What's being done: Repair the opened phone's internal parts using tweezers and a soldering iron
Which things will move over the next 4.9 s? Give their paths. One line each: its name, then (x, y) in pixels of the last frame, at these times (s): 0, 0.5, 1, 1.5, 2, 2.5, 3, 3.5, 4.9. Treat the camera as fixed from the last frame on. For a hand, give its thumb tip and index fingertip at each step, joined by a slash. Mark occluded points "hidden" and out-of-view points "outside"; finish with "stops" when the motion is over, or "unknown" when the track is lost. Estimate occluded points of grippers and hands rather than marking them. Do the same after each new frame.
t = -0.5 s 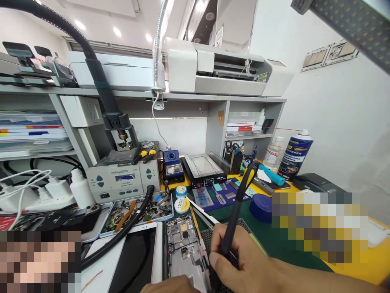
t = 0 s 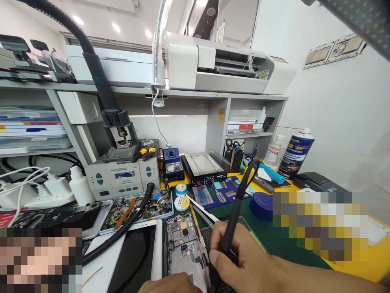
dark metal tweezers: hidden outside outside outside outside outside outside (166, 292) (165, 292)
black soldering iron: (232, 222) (236, 217) (239, 211) (241, 211) (247, 213) (251, 215) (251, 216) (247, 211) (243, 212)
right hand: (209, 261)/(218, 257) (210, 259)/(219, 260) (209, 260)/(220, 262) (212, 258)/(224, 264) (213, 253)/(225, 262) (213, 258)/(223, 265) (213, 253)/(223, 261) (209, 260)/(217, 258) (209, 260)/(216, 262)

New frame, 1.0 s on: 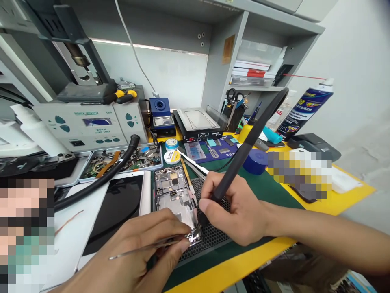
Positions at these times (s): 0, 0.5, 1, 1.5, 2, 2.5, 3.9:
dark metal tweezers: (149, 247) (151, 244) (146, 239) (151, 241) (153, 239) (154, 228) (153, 229)
black soldering iron: (239, 160) (242, 159) (249, 162) (253, 164) (254, 165) (248, 161) (243, 162)
left hand: (184, 241)/(192, 238) (181, 240)/(193, 252) (180, 233)/(187, 237) (200, 225)/(196, 222) (179, 232)/(190, 240) (181, 229)/(189, 238) (176, 224)/(186, 232)

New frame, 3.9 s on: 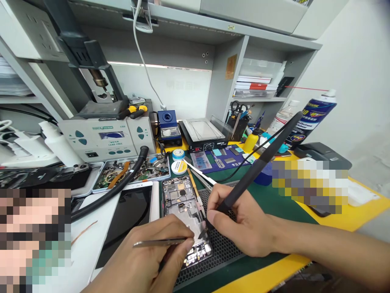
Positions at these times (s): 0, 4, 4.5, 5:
dark metal tweezers: (163, 243) hidden hidden (157, 219)
black soldering iron: (251, 175) (227, 182) (233, 181) (255, 172)
right hand: (209, 218)/(216, 220) (204, 218)/(214, 220) (202, 224)/(212, 216) (209, 219)/(217, 218)

